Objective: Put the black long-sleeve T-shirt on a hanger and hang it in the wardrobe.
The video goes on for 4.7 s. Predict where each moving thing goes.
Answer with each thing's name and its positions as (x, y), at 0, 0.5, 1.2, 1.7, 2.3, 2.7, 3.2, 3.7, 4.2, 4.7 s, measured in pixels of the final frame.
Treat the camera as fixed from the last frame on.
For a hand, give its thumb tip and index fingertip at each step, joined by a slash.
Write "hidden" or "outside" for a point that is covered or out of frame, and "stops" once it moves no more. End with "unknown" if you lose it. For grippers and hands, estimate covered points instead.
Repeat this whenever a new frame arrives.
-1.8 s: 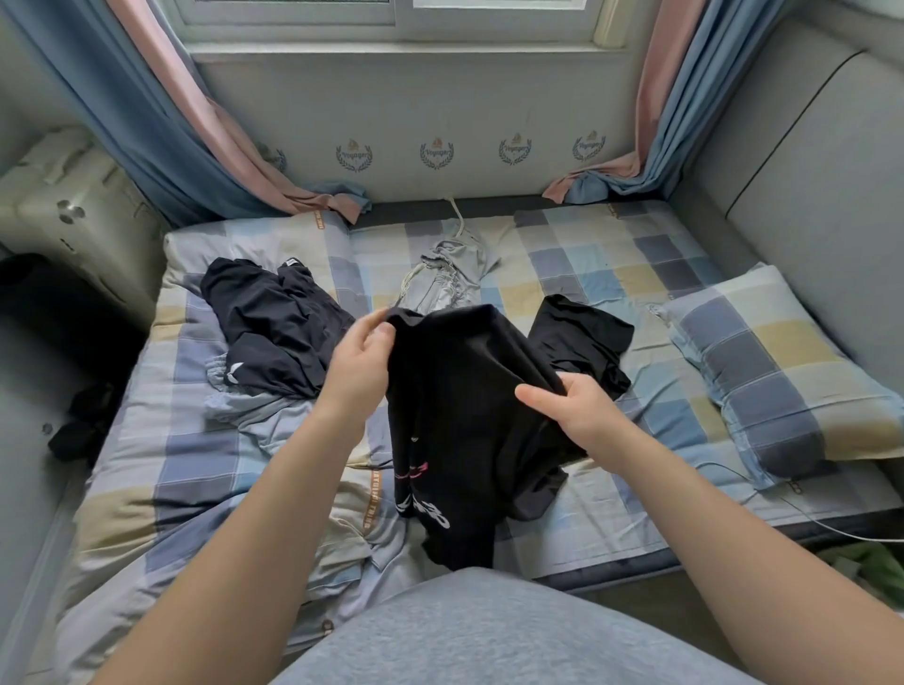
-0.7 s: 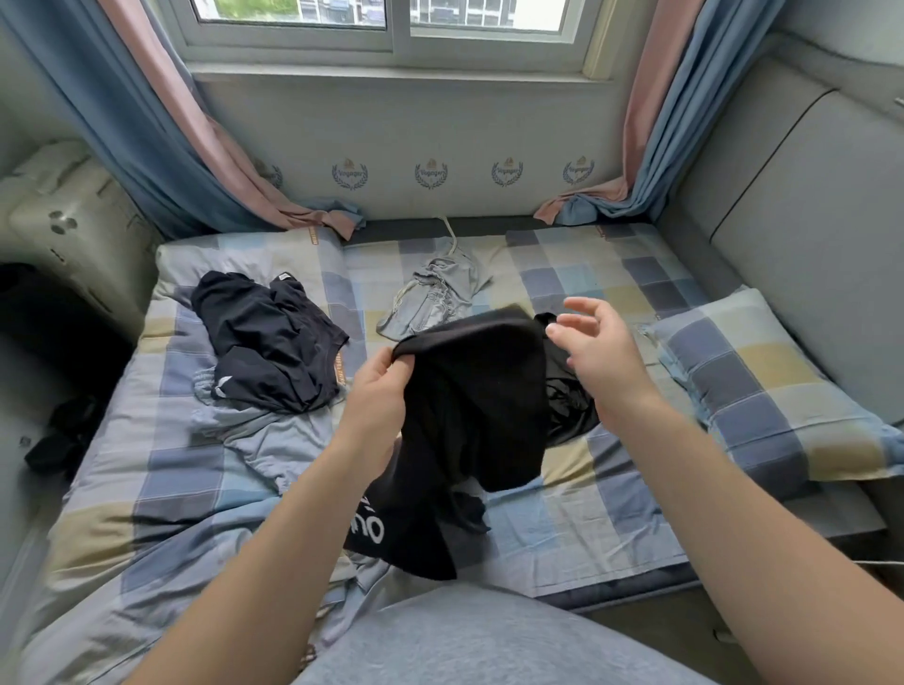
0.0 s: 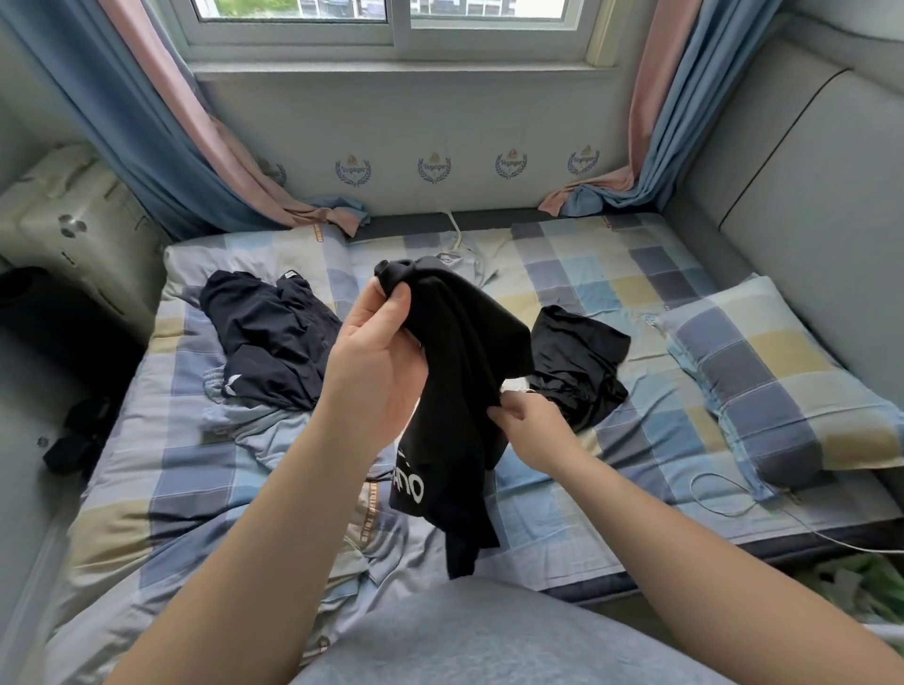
black printed T-shirt: (455, 395) (472, 415) (521, 437) (430, 435) (475, 449) (506, 450) (446, 468) (434, 470) (458, 465) (576, 510)
left hand: (412, 294)/(427, 276) (423, 364)/(402, 349) (452, 375)/(453, 393) (416, 308)/(426, 322) (419, 363)/(416, 363) (467, 393)/(477, 440) (429, 362)/(439, 368) (414, 393)/(442, 376) (359, 392)/(385, 371) (520, 412)/(533, 416)
right hand: (493, 410)/(515, 428) (555, 314)/(555, 345) (607, 275)/(606, 289) (487, 411)/(493, 391) (540, 378)/(519, 384) (498, 364)/(483, 362) (520, 457)/(520, 468) (451, 413)/(461, 413) (599, 431)/(580, 421) (697, 518)/(692, 519)

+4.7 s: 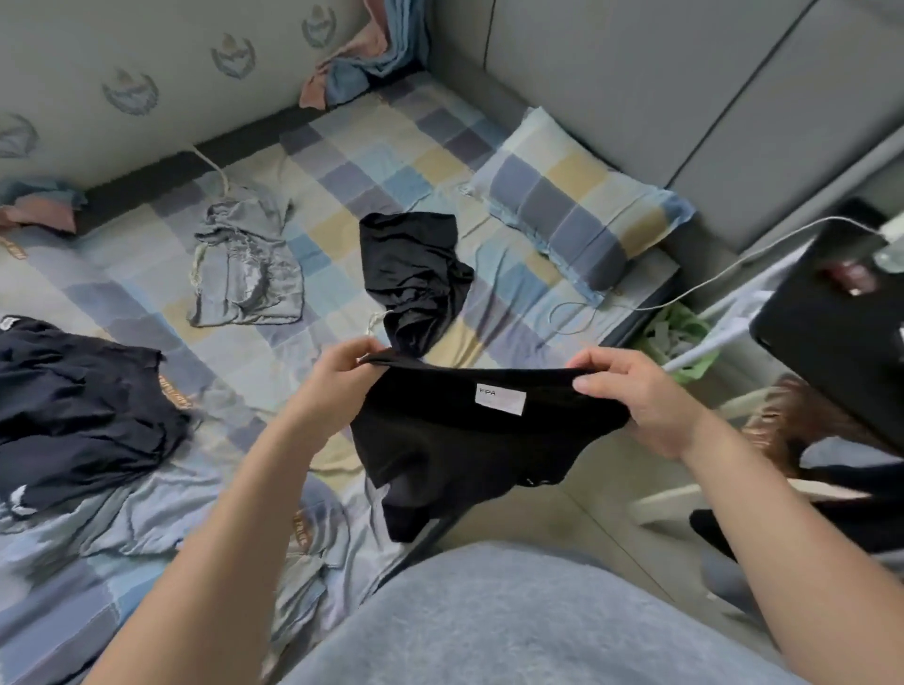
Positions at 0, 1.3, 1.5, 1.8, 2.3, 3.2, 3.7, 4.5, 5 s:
black printed T-shirt: (473, 438) outside outside hidden hidden hidden hidden hidden hidden
left hand: (380, 368)/(394, 369) outside unknown

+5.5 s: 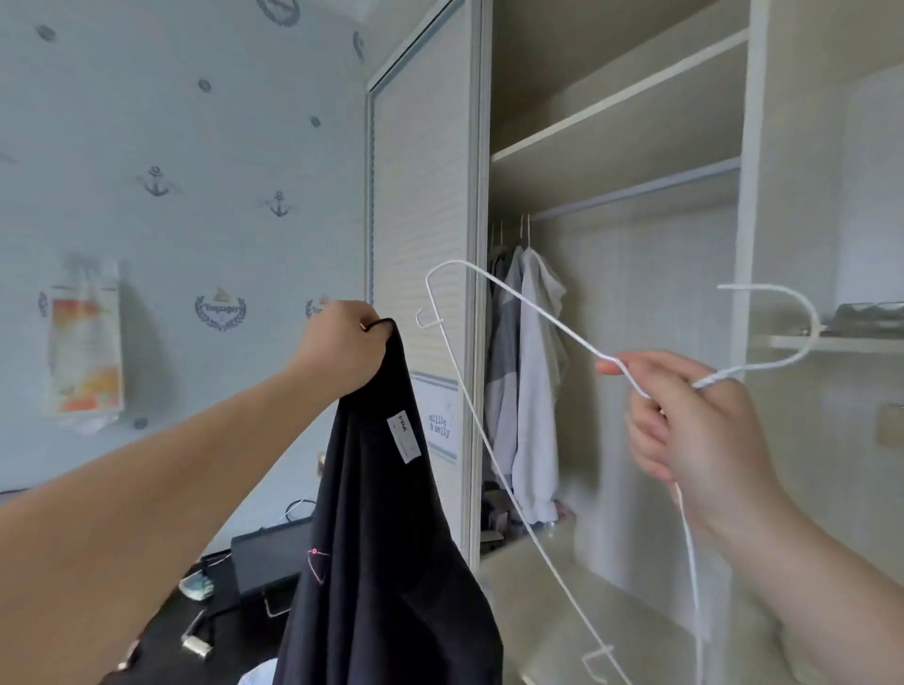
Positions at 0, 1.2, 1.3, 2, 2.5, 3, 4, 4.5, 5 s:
black printed T-shirt: (388, 537) outside outside outside outside outside outside outside outside
white wire hanger: (600, 438) outside outside outside outside outside outside outside outside
left hand: (381, 320)/(379, 341) outside outside outside outside outside outside outside outside
right hand: (630, 362)/(603, 373) outside outside outside outside outside outside outside outside

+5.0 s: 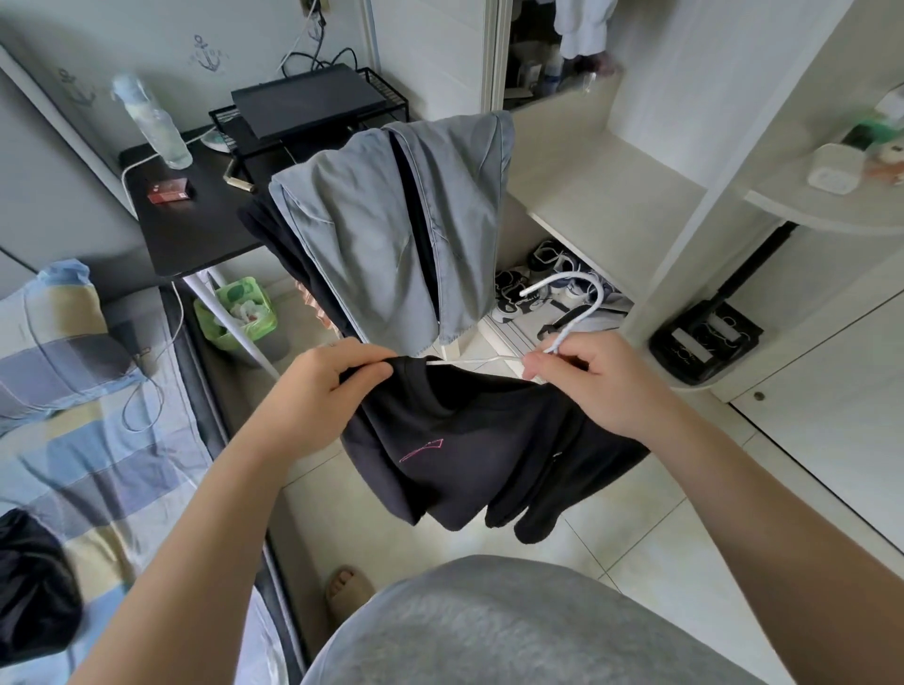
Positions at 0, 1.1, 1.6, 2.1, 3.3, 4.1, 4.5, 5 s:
black printed T-shirt: (473, 445) (455, 447) (492, 463) (471, 440) (542, 396) (570, 196) (565, 73) outside
white wire hanger: (537, 360) (554, 386) (523, 374) (454, 323) (580, 281) (640, 31) outside outside
left hand: (381, 366)/(402, 366) (306, 347)/(338, 332) (399, 371)/(415, 367) (331, 343)/(348, 333) (471, 288)/(486, 281) (532, 178)/(545, 171) (554, 56)/(547, 48) outside
right hand: (522, 356)/(528, 379) (555, 380)/(558, 411) (520, 378)/(527, 404) (605, 421)/(594, 415) (665, 375)/(659, 386) (590, 131)/(595, 120) outside outside

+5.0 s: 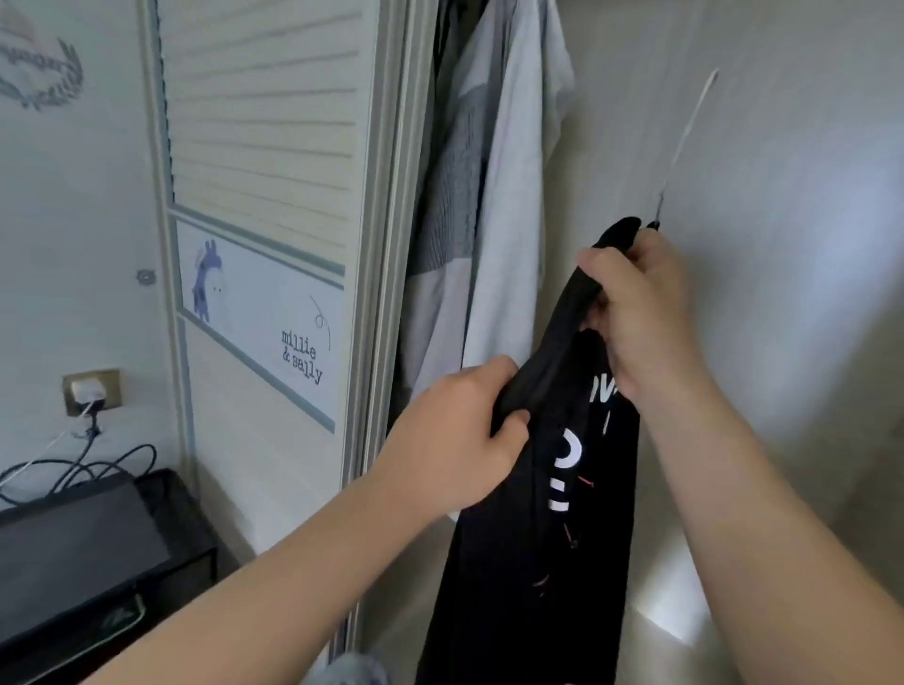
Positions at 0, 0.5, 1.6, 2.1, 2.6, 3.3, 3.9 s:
black printed T-shirt: (551, 494) (615, 198) (620, 152) (564, 163) (528, 161) (556, 138) hidden
white wire hanger: (660, 212) outside outside outside outside outside hidden
left hand: (523, 410)/(511, 415) (605, 144)/(600, 146) (569, 113)/(578, 97) (515, 137)/(536, 115) (492, 124)/(509, 109) (282, 177)/(271, 160) unknown
right hand: (579, 256)/(601, 262) (670, 7)/(684, 8) outside (606, 11)/(605, 14) (604, 8)/(595, 27) (392, 122)/(369, 37) unknown

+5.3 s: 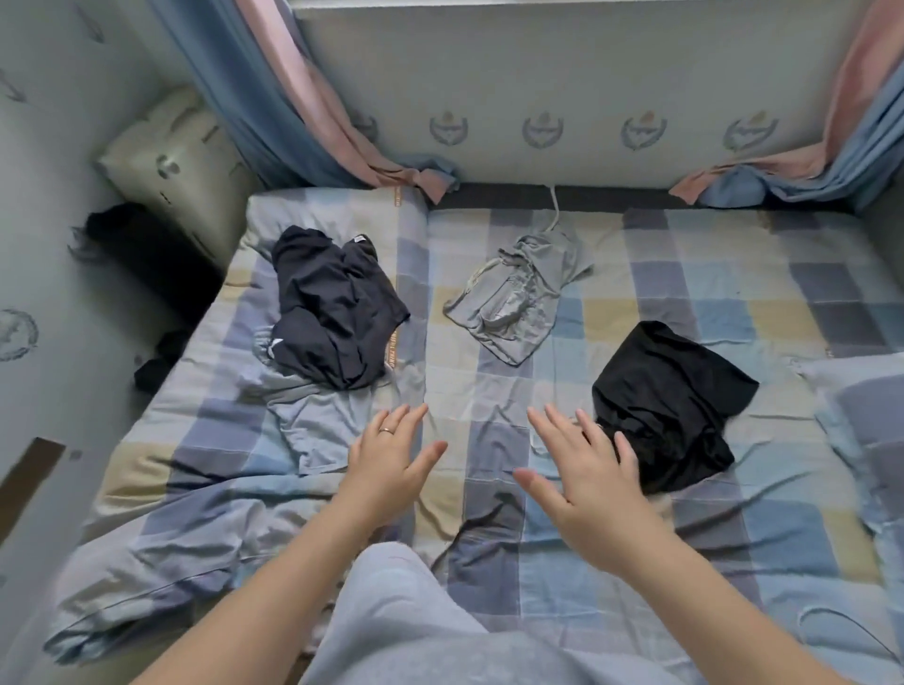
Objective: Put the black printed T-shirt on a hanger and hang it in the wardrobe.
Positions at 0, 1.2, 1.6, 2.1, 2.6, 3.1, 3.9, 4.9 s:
dark navy long-sleeve shirt: (335, 311) (335, 311) (344, 302) (340, 304) (364, 354) (394, 386) (379, 382) (314, 472)
left hand: (436, 438)/(422, 403) (300, 296)/(287, 295) (303, 301)/(289, 299) (296, 297)/(294, 296) (335, 329)/(338, 320) (394, 390)/(366, 375) (355, 395)/(353, 360) (216, 405)/(197, 416)
right hand: (525, 465)/(531, 402) (296, 259)/(291, 238) (300, 262)/(306, 251) (311, 259)/(315, 258) (357, 307)/(364, 301) (394, 347)/(400, 350) (354, 366)/(361, 365) (309, 425)/(332, 448)

